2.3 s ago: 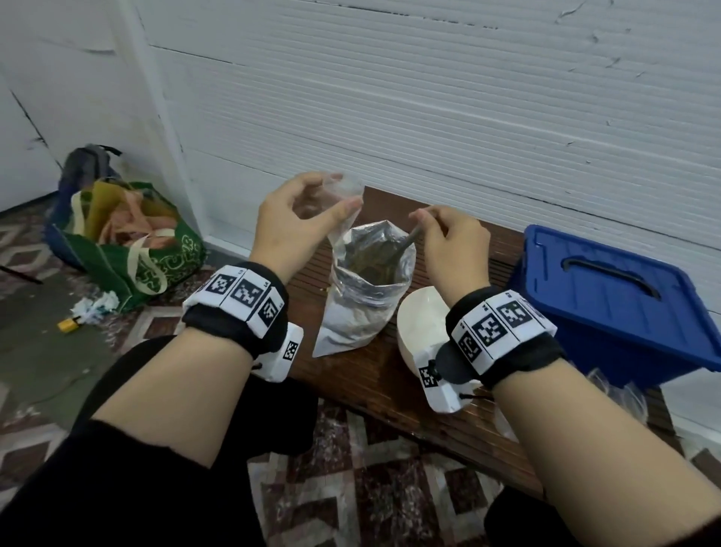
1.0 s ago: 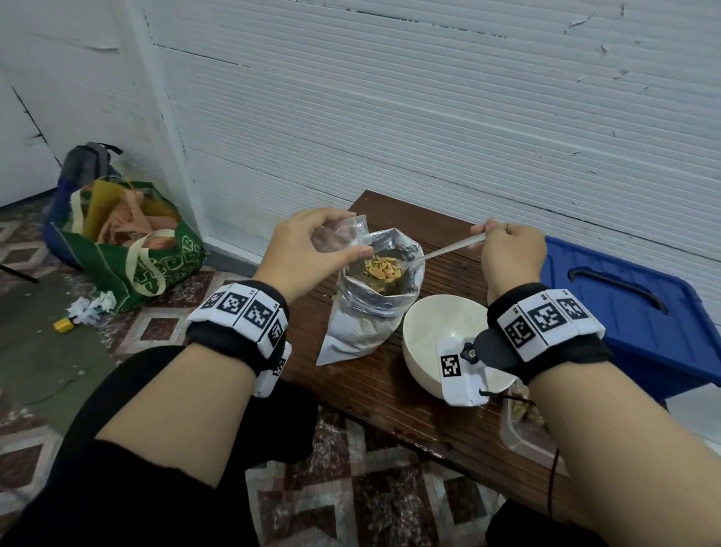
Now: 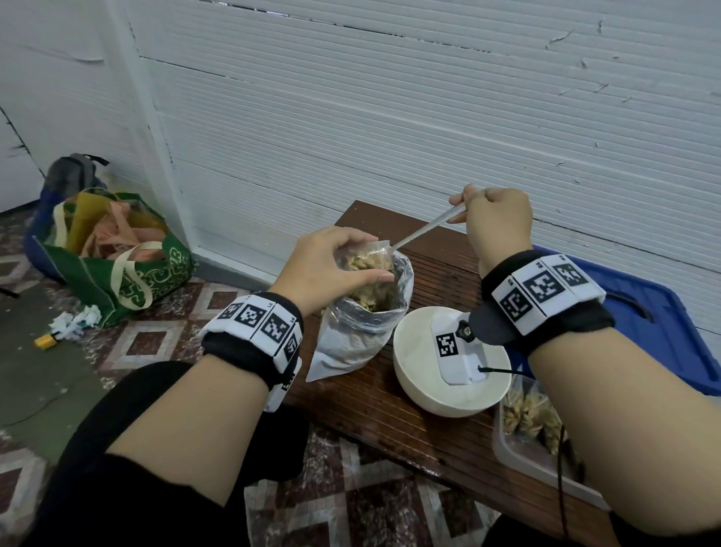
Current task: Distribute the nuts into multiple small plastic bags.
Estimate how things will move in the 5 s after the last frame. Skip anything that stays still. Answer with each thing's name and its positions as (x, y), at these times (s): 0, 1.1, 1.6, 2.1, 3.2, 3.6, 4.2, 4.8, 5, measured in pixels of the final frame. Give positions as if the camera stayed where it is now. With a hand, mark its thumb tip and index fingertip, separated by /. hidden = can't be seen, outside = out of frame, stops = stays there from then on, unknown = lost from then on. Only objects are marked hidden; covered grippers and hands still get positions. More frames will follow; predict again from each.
metal spoon: (410, 237) (380, 284) (393, 288) (421, 267) (406, 226) (440, 219) (389, 286) (407, 279) (419, 267)
small clear plastic bag: (364, 259) (341, 238) (344, 241) (335, 241) (355, 256) (336, 242) stops
left hand: (392, 281)/(378, 244) (365, 245)/(354, 236) (371, 249)/(357, 235) (364, 255)/(347, 232) (381, 281)/(370, 241) (366, 257)/(347, 234) stops
right hand: (472, 186)/(449, 206) (379, 264)/(375, 269) (426, 241)/(408, 261) (490, 225)/(463, 238) (464, 169)/(439, 187) (513, 163)/(487, 179) (392, 257)/(383, 268) (463, 234)/(440, 249) (484, 224)/(458, 236)

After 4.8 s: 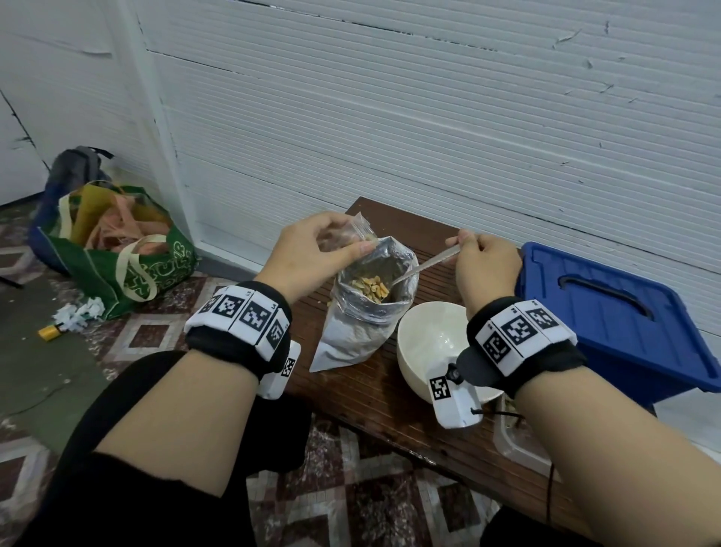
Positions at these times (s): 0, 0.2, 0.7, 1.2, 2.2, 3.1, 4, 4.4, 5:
metal spoon: (412, 272) (425, 260) (438, 227) (417, 228) (405, 264) hidden (433, 262) stops
small clear plastic bag: (347, 232) (343, 233) (354, 245) (366, 252) (345, 225) (454, 249) (611, 436) (608, 459) (619, 467)
left hand: (375, 250)/(357, 226) (372, 251)/(355, 228) (381, 271)/(371, 237) (388, 274)/(377, 240) (373, 235)/(360, 219) (467, 224)/(460, 193) (537, 352)/(534, 353) (503, 355)/(493, 358) (476, 383)/(462, 341)
right hand: (468, 229)/(445, 243) (489, 219)/(463, 231) (508, 177)/(481, 193) (476, 180)/(449, 197) (442, 217)/(433, 238) (477, 182)/(466, 220) (621, 390)/(622, 413) (606, 427)/(609, 449) (575, 379)/(576, 382)

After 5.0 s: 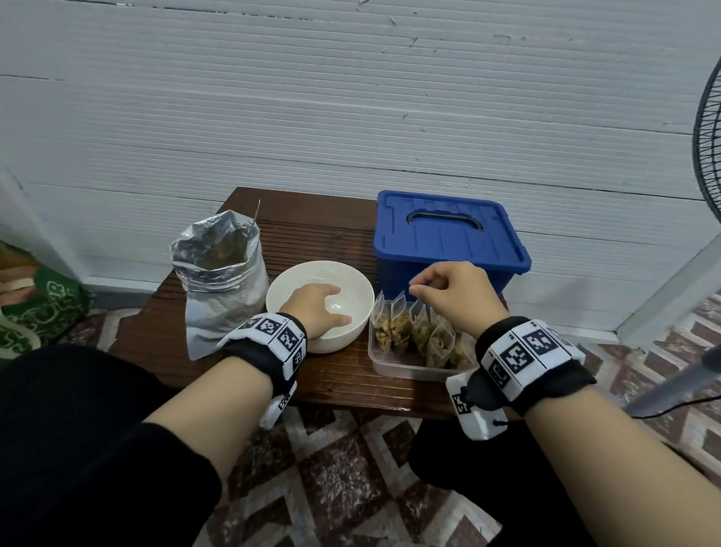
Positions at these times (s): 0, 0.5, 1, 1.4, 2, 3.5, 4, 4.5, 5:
small clear plastic bag: hidden hidden (335, 287) (361, 272) (386, 277) (386, 285) (384, 279) (339, 240) (178, 175)
left hand: (349, 321)/(336, 289) (349, 321)/(342, 318) (347, 264)/(342, 269) (363, 249)/(356, 254) (358, 264)/(363, 262) (408, 319)/(404, 262) (402, 302)/(393, 267) (365, 260)/(354, 225) (221, 186)/(194, 160)
right hand: (409, 288)/(411, 290) (386, 282)/(383, 278) (390, 278)/(384, 277) (359, 289)/(368, 281) (404, 270)/(397, 271) (390, 280)/(402, 272) (398, 277)/(400, 269) (388, 240)/(384, 245) (257, 202)/(276, 207)

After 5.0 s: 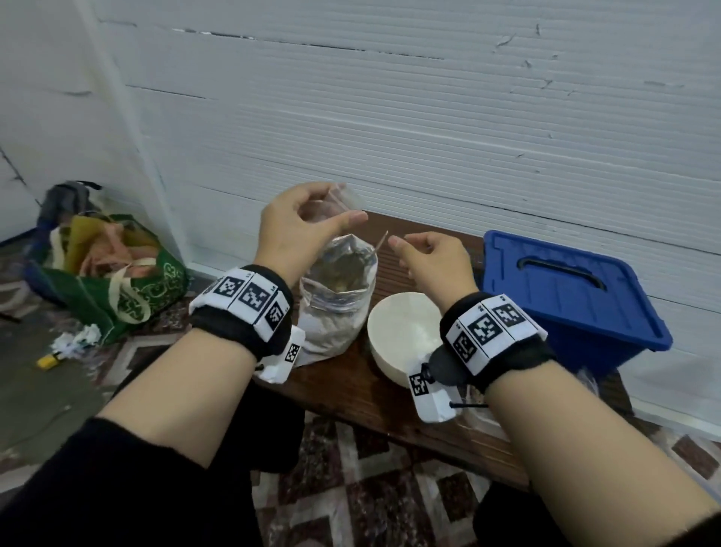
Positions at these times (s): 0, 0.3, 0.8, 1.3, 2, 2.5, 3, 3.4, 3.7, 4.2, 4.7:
metal spoon: (375, 250) (363, 257) (347, 268) (363, 266) (393, 228) (363, 223) (389, 195) (361, 251) (355, 263) (353, 267) (362, 271)
small clear plastic bag: (329, 204) (313, 219) (321, 238) (315, 235) (316, 248) (328, 246) (304, 225) (313, 229) stops
left hand: (365, 219)/(343, 191) (339, 232)/(316, 211) (347, 257)/(333, 226) (344, 255)/(330, 219) (341, 273)/(332, 240) (357, 266)/(346, 240) (328, 232)/(316, 227) (335, 239)/(326, 233) (336, 239)/(329, 233) (334, 241)/(329, 235) (336, 245)/(324, 233)
right hand: (388, 236)/(399, 240) (370, 232)/(372, 243) (352, 243)/(350, 254) (399, 227)/(383, 242) (447, 179)/(428, 193) (404, 179)/(385, 197) (453, 148)/(431, 158) (370, 221)/(363, 229) (357, 238)/(350, 245) (358, 245)/(354, 251) (390, 231)/(375, 248)

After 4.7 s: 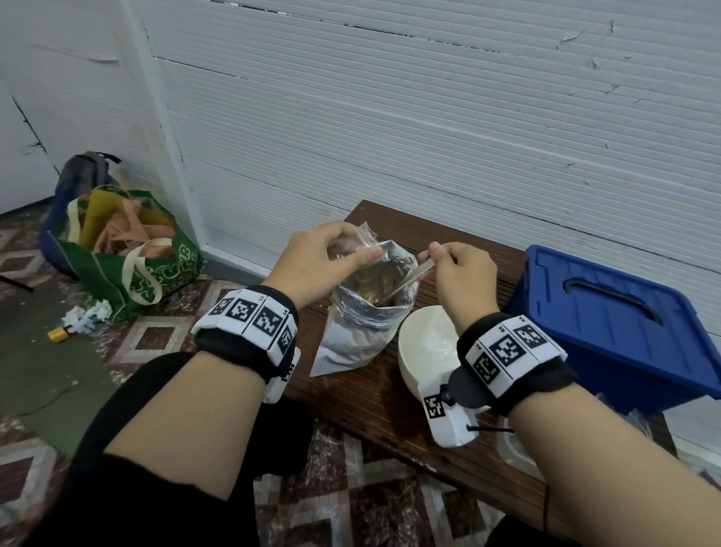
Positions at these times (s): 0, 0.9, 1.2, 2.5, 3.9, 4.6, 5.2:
metal spoon: (402, 284) (435, 235) (407, 234) (400, 276) (412, 223) (428, 244) (406, 274)
small clear plastic bag: (354, 240) (354, 254) (366, 258) (349, 237) (363, 252) (350, 230) (366, 231)
left hand: (380, 256)/(366, 240) (386, 279)/(376, 244) (395, 281)/(385, 250) (373, 245)/(362, 246) (394, 274)/(378, 242) (380, 237)/(367, 235) (392, 211)/(383, 215)
right hand: (438, 244)/(418, 261) (504, 190)/(475, 204) (463, 188)/(439, 203) (413, 247)/(400, 262) (471, 169)/(447, 185) (489, 193)/(469, 204) (429, 228)/(428, 248)

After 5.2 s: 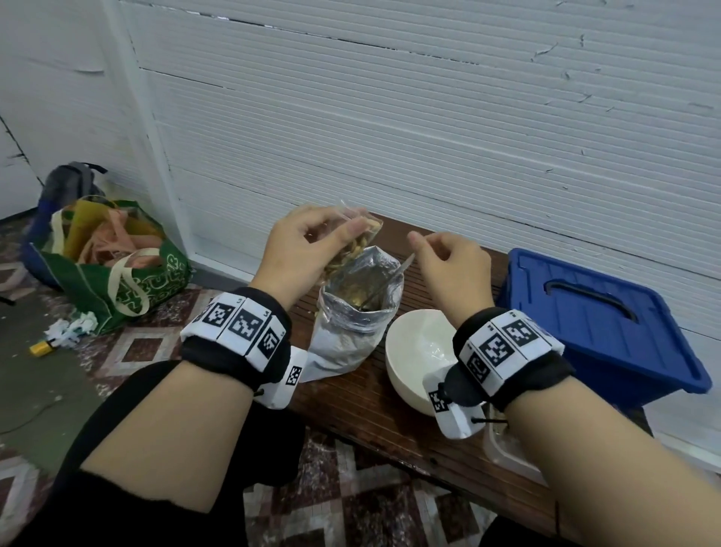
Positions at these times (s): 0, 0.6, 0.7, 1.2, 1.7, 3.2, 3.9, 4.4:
metal spoon: (391, 279) (398, 275) (399, 275) (404, 272) stops
small clear plastic bag: (349, 237) (477, 273) (508, 287) (576, 415) (585, 455) (568, 447) stops
small clear plastic bag: hidden hidden hidden hidden hidden (460, 355) (535, 345) (547, 374)
left hand: (373, 217)/(366, 221) (502, 264)/(498, 241) (530, 283)/(515, 254) (532, 347)/(534, 357) (491, 361)/(485, 368) (479, 333)/(465, 329) (504, 314)/(496, 303) (575, 424)/(571, 347)
right hand: (411, 233)/(411, 253) (497, 243)/(499, 270) (525, 256)/(527, 286) (586, 373)/(595, 405) (590, 421)/(583, 443) (559, 374)/(560, 378) (561, 360)/(569, 372) (562, 362)/(568, 375)

